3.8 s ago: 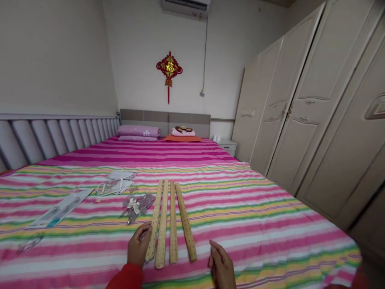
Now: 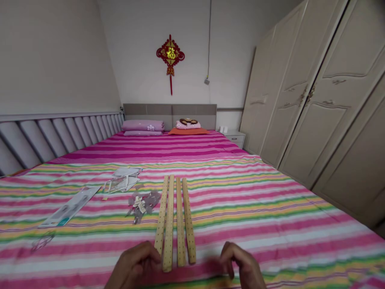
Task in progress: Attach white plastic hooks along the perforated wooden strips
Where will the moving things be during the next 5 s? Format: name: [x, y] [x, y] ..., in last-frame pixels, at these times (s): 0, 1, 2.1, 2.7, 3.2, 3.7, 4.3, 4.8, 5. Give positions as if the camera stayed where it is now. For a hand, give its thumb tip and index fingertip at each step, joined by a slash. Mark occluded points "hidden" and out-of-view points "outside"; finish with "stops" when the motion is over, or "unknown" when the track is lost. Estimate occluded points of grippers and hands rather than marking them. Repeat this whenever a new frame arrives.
white plastic hook: hidden hidden [148, 218] [159, 227] [169, 223] [187, 230] [194, 244] [195, 246] [196, 249]
left hand: [132, 262]/[155, 264] [141, 205]/[139, 208] [147, 221]/[146, 215] [153, 225]/[153, 221] [153, 221]/[152, 221] [172, 233]/[172, 227] [191, 247]/[194, 244] [197, 248]/[196, 240] [198, 253]/[196, 243]
right hand: [254, 262]/[227, 268] [221, 230]/[220, 261] [183, 238]/[182, 249] [157, 230]/[159, 218] [170, 221]/[169, 217] [189, 230]/[187, 220] [194, 247]/[189, 238] [205, 242]/[201, 246] [205, 244]/[204, 252]

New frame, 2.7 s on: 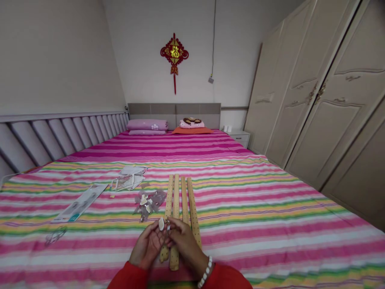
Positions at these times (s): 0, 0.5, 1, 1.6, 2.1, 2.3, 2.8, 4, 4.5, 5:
white plastic hook: [165, 226] [175, 222] [194, 229] [201, 244] [202, 245] [204, 248] [205, 251] [204, 265] [202, 244] [200, 247]
left hand: [160, 224]/[159, 220] [159, 220]/[158, 219] [179, 232]/[178, 226] [198, 247]/[200, 243] [204, 248]/[203, 240] [206, 253]/[203, 242] [205, 252]/[206, 257] [204, 254]/[200, 250] [198, 244]/[198, 242] [194, 259]/[197, 245]
right hand: [164, 229]/[165, 217] [176, 220]/[175, 216] [196, 229]/[193, 220] [201, 247]/[195, 238] [212, 242]/[208, 246] [212, 244]/[211, 252] [210, 249]/[205, 238] [205, 258]/[205, 263] [202, 244]/[203, 245] [201, 247]/[204, 246]

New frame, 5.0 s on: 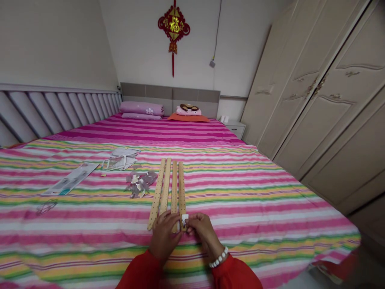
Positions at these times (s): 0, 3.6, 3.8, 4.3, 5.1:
left hand: [179, 229]/[182, 218] [178, 225]/[188, 217] [177, 228]/[188, 218] [174, 231]/[181, 206] [178, 227]/[183, 205]
right hand: [185, 219]/[188, 219] [183, 208]/[187, 214] [188, 207]/[189, 216] [189, 209]/[183, 215] [189, 210]/[182, 214]

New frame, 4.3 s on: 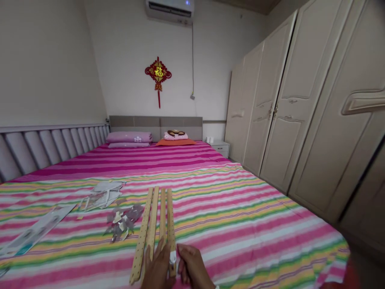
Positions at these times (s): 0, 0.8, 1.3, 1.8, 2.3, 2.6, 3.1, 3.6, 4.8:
perforated wooden strip: [171, 228] [173, 228] [173, 226] [178, 227] stops
white plastic hook: [173, 258] [176, 257] [177, 255] [182, 257] [182, 258] [182, 258] [182, 263] [181, 257] [181, 257]
left hand: [163, 280]/[172, 244] [168, 273]/[173, 242] [174, 268]/[176, 239] [179, 272]/[180, 240] [178, 279]/[180, 243] [179, 281]/[182, 249] [180, 287]/[184, 253] [128, 239]/[125, 236] [126, 235]/[126, 234]
right hand: [179, 244]/[173, 254] [179, 246]/[172, 254] [181, 245]/[172, 249] [186, 246]/[181, 258] [187, 246]/[184, 258] [184, 246]/[183, 252] [182, 247]/[181, 250] [185, 247]/[182, 250] [185, 248]/[181, 249]

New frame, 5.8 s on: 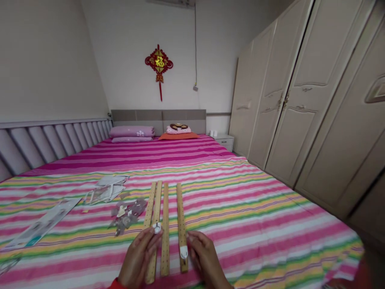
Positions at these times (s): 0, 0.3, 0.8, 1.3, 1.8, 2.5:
white plastic hook: [158, 229] [178, 237] [181, 231] [183, 234] stops
left hand: [154, 231]/[153, 229] [177, 238]/[177, 236] [180, 232]/[177, 230] [184, 232]/[182, 232] [181, 233]/[184, 231] [180, 233]/[184, 228]
right hand: [189, 235]/[186, 234] [174, 238]/[174, 232] [187, 230]/[186, 233] stops

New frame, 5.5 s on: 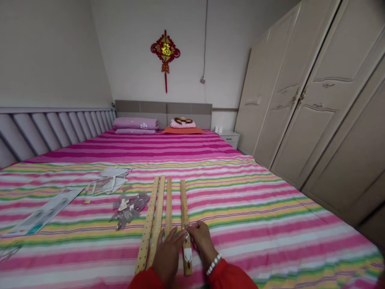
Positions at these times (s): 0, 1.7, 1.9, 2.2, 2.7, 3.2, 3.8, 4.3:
white plastic hook: hidden [131, 201] [159, 208] [186, 217] stops
left hand: [177, 246]/[191, 235] [127, 201]/[130, 199] [158, 209]/[158, 204] [186, 216]/[185, 214] [187, 216]/[186, 213] [184, 216]/[183, 213] [189, 212]/[187, 213] [185, 214]/[187, 214]
right hand: [185, 222]/[193, 229] [189, 218]/[192, 229] [191, 217]/[193, 229] [198, 216]/[196, 226] [197, 214]/[192, 217] [191, 216]/[190, 219] [185, 208]/[188, 211] [185, 210]/[189, 211]

